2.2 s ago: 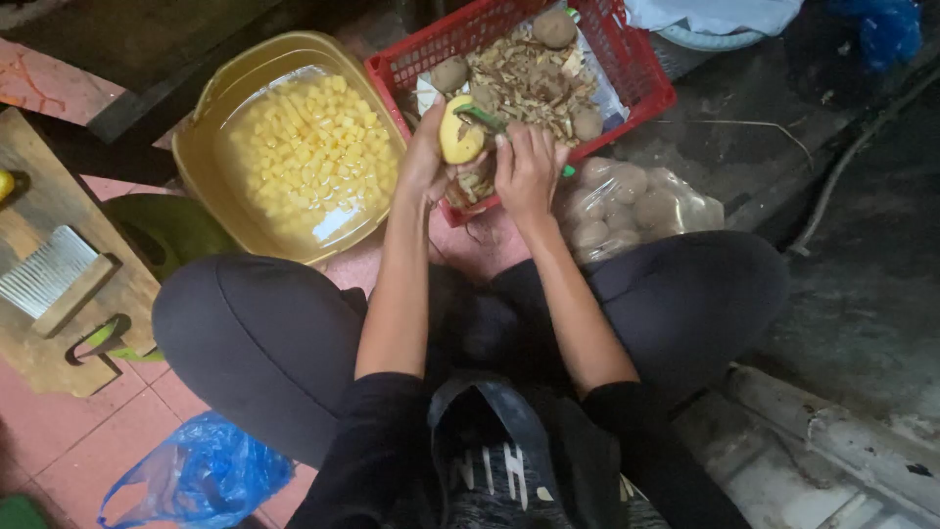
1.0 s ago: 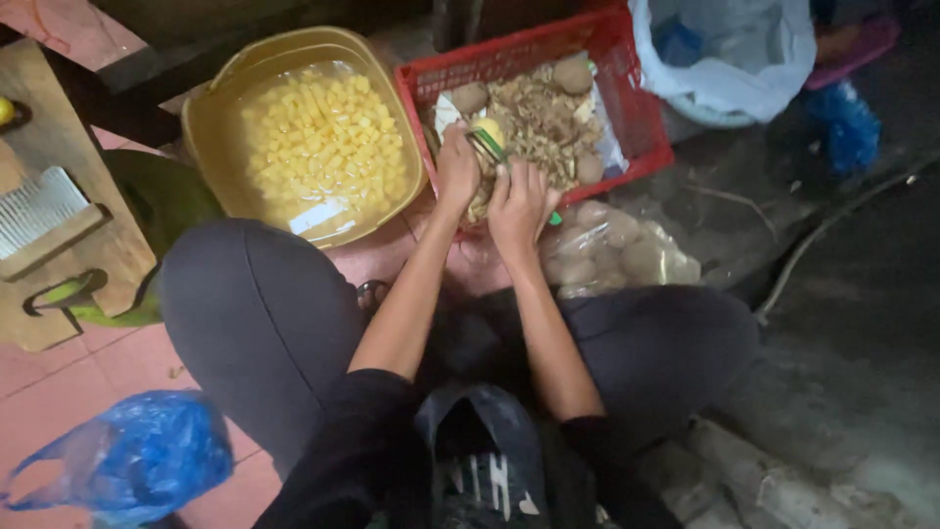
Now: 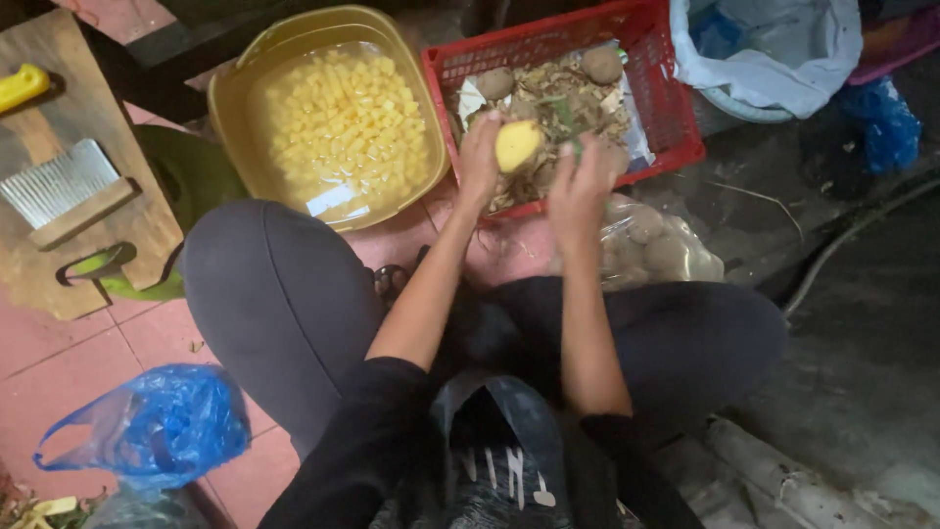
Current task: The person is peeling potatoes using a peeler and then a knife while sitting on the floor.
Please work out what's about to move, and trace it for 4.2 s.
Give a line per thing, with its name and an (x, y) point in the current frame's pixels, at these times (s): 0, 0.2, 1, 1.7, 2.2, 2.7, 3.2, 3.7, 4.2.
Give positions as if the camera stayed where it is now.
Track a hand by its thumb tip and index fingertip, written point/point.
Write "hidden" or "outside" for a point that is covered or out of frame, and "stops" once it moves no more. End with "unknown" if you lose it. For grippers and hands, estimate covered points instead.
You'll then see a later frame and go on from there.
green vegetable peeler: (573, 143) (553, 164) (571, 155) (585, 153) (546, 161) (533, 178) (556, 165) (579, 161) (569, 160)
large yellow potato: (517, 144) (502, 149) (516, 142) (510, 142) (493, 142) (494, 144) (506, 140) (513, 140) (514, 150)
left hand: (491, 115)/(508, 124) (478, 118)/(491, 137) (488, 109)/(529, 125) (485, 107)/(518, 115) (464, 106)/(500, 119) (478, 115)/(498, 131) (487, 107)/(512, 123) (500, 108)/(523, 124) (504, 116)/(526, 133)
right hand: (570, 149)/(582, 134) (545, 156)/(554, 145) (556, 158)/(580, 148) (582, 156)/(592, 146) (542, 165)/(549, 152) (523, 173)/(529, 162) (553, 165)/(560, 152) (573, 158)/(582, 147) (563, 154)/(570, 144)

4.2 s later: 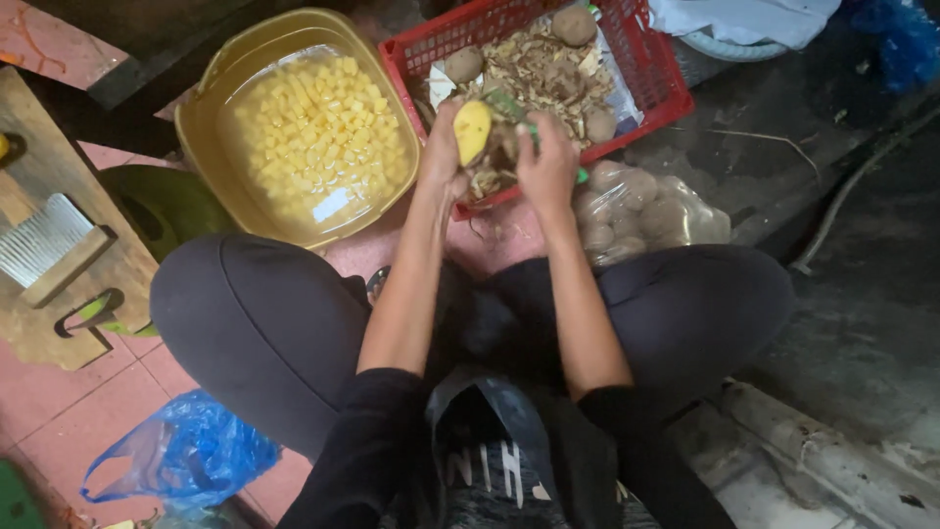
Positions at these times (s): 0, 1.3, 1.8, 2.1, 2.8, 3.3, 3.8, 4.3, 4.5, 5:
green vegetable peeler: (532, 132) (540, 132) (524, 141) (487, 148) (541, 131) (537, 121) (515, 134) (531, 125) (566, 128) (552, 125)
large yellow potato: (473, 131) (440, 124) (444, 123) (443, 123) (442, 112) (452, 115) (460, 128) (472, 127) (472, 117) (474, 131)
left hand: (456, 96)/(482, 111) (410, 97)/(433, 101) (411, 97)/(435, 106) (409, 100)/(427, 106) (405, 89)/(446, 89) (424, 78)/(457, 90) (444, 90)/(470, 97) (453, 93)/(479, 107) (443, 85)/(484, 99) (454, 97)/(486, 108)
right hand: (524, 127)/(530, 115) (527, 139)/(534, 132) (516, 138)/(521, 130) (472, 145)/(478, 135) (532, 136)/(539, 130) (528, 130)/(539, 115) (503, 135)/(508, 123) (522, 125)/(528, 112) (553, 125)/(561, 114) (540, 123)/(547, 111)

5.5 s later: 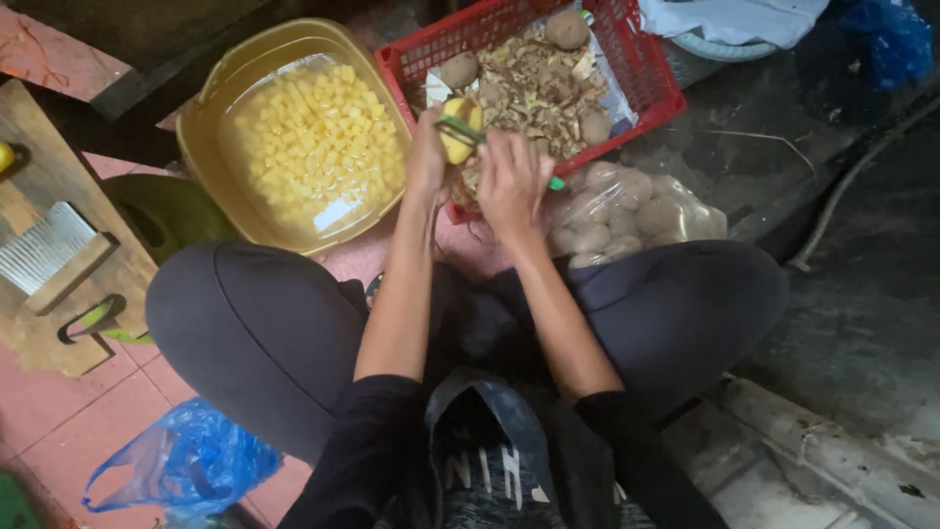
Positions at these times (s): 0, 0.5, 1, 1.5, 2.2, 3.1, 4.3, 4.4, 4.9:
green vegetable peeler: (496, 151) (523, 137) (512, 144) (515, 132) (550, 134) (579, 118) (509, 141) (550, 136) (562, 125)
left hand: (435, 107)/(463, 107) (441, 103)/(460, 105) (429, 98)/(466, 96) (441, 109)/(457, 105) (439, 110)/(445, 102) (429, 101)/(454, 89) (437, 110)/(452, 107) (424, 105)/(444, 108) (441, 105)/(470, 104)
right hand: (482, 150)/(487, 132) (511, 131)/(519, 119) (501, 143)/(508, 128) (501, 125)/(507, 108) (533, 124)/(542, 114) (569, 111)/(579, 101) (502, 135)/(508, 122) (539, 131)/(548, 118) (534, 122)/(566, 107)

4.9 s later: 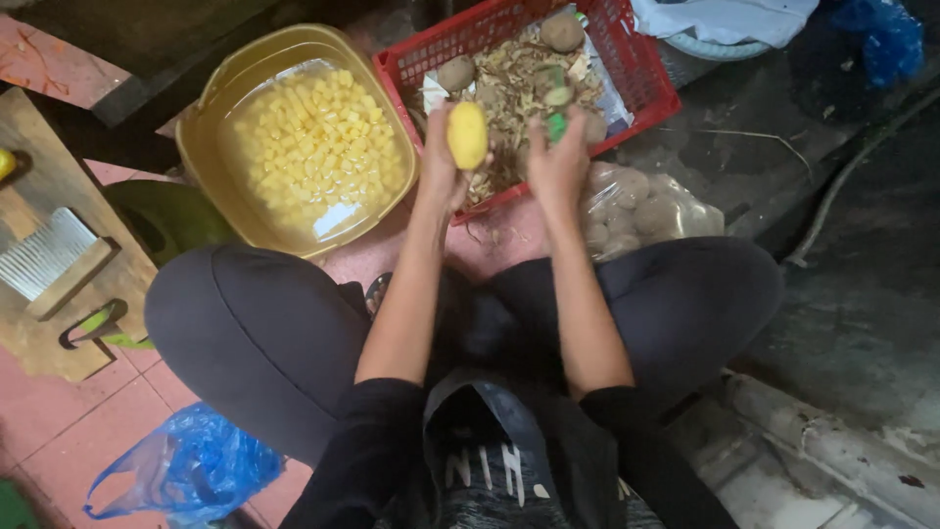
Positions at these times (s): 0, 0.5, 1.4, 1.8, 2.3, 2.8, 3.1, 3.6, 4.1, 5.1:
green vegetable peeler: (557, 125) (548, 123) (558, 133) (494, 147) (545, 128) (596, 104) (519, 174) (496, 162) (530, 131) (561, 129)
large yellow potato: (467, 135) (456, 125) (444, 121) (452, 122) (460, 119) (458, 121) (445, 125) (459, 131) (474, 130) (455, 115)
left hand: (438, 106)/(467, 105) (424, 105)/(459, 98) (417, 94)/(448, 96) (426, 97)/(452, 100) (434, 98)/(447, 102) (425, 103)/(464, 95) (410, 102)/(446, 102) (419, 115)/(429, 107) (448, 103)/(467, 109) (420, 94)/(456, 95)
right hand: (529, 122)/(561, 107) (539, 124)/(552, 108) (539, 126)/(548, 114) (480, 145)/(487, 132) (529, 125)/(545, 113) (585, 114)/(590, 101) (532, 143)/(517, 154) (475, 150)/(486, 138) (525, 134)/(535, 118) (556, 124)/(562, 115)

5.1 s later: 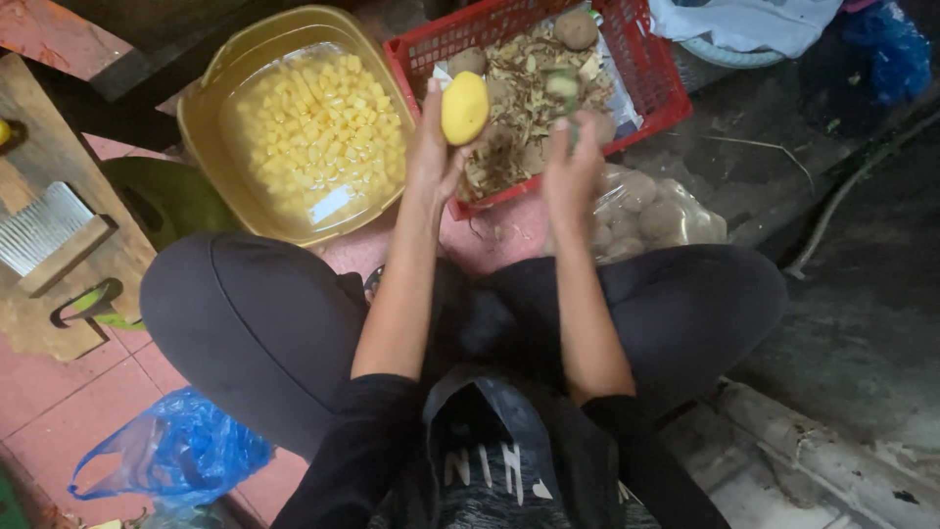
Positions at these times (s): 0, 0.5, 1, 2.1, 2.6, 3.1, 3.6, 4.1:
green vegetable peeler: (570, 126) (503, 146) (575, 120) (585, 139) (586, 158) (629, 116) (673, 117) (672, 118)
large yellow potato: (464, 107) (469, 116) (466, 105) hidden outside (6, 233) stops
left hand: (430, 83)/(466, 87) (443, 92)/(469, 101) (453, 92)/(458, 90) (18, 207)/outside (11, 206)/outside (460, 25)/(458, 0) (514, 83)/(504, 94) (545, 190)/(548, 181)
right hand: (566, 121)/(572, 112) (490, 142)/(497, 126) (566, 116)/(577, 104) (604, 117)/(589, 124) (601, 136)/(585, 141) (632, 105)/(622, 99) (677, 112)/(672, 105) (672, 113)/(664, 105)

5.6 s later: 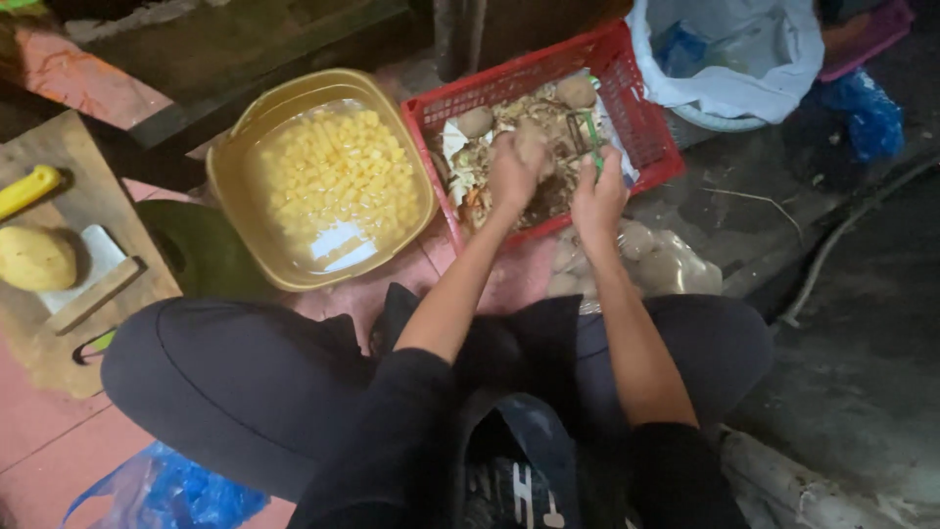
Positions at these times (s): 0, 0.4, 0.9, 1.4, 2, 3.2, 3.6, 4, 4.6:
green vegetable peeler: (596, 159) (557, 178) (586, 178) (573, 181) (578, 171) (553, 175) (557, 174) (566, 171) (536, 187)
brown-skinned potato: (532, 147) (519, 163) (496, 170) (494, 176) (498, 180) (494, 179) (487, 173) (502, 168) (483, 149)
left hand: (531, 141)/(534, 142) (494, 146)/(519, 148) (471, 155)/(488, 154) (473, 159)/(492, 162) (481, 165)/(502, 177) (473, 152)/(492, 154) (467, 150)/(488, 153) (479, 139)/(480, 144) (449, 131)/(482, 123)
right hand: (588, 157)/(601, 146) (553, 180)/(561, 165) (566, 176)/(571, 164) (554, 175)/(560, 164) (563, 167)/(570, 156) (547, 174)/(554, 162) (552, 173)/(559, 161) (560, 168)/(569, 157) (521, 188)/(527, 173)

